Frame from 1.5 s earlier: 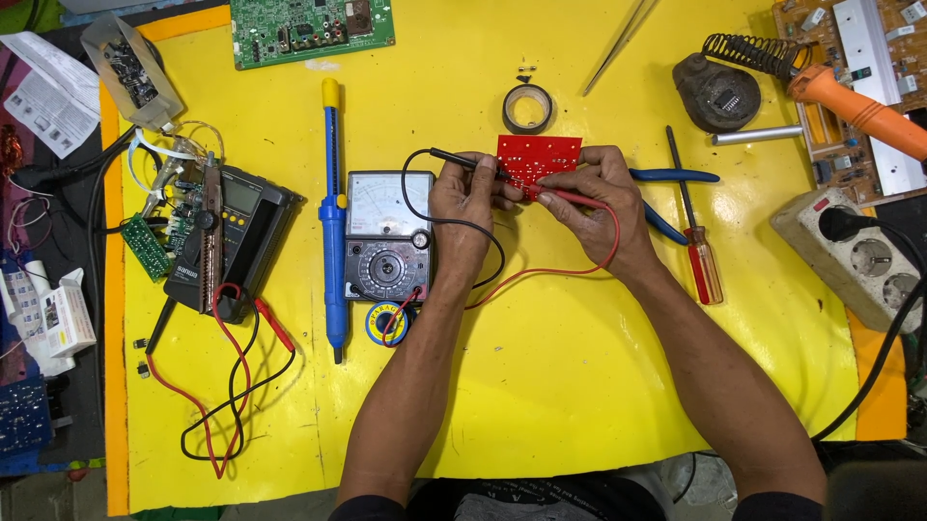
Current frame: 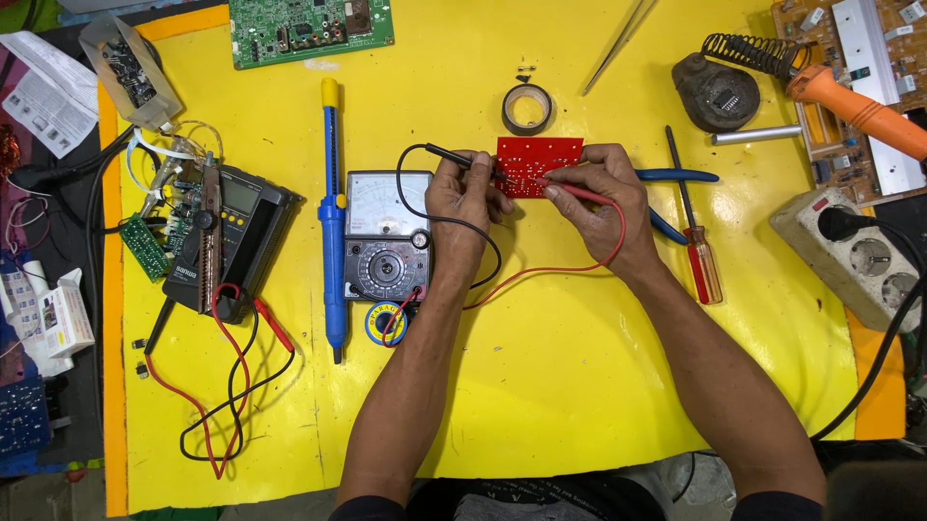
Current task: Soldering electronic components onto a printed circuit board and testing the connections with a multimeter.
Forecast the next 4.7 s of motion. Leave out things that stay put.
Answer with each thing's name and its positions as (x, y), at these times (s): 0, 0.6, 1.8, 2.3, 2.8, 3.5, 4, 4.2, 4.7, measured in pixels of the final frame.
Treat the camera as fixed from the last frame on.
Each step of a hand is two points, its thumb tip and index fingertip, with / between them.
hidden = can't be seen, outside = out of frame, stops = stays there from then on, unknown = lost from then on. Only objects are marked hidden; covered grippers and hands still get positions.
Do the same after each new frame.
red printed circuit board: (539, 165) (545, 160) (559, 161) stops
black multimeter probe: (459, 159) (473, 161) (477, 161) stops
left hand: (483, 157)/(491, 164) (498, 159)/(501, 161) (504, 160)/(508, 162) stops

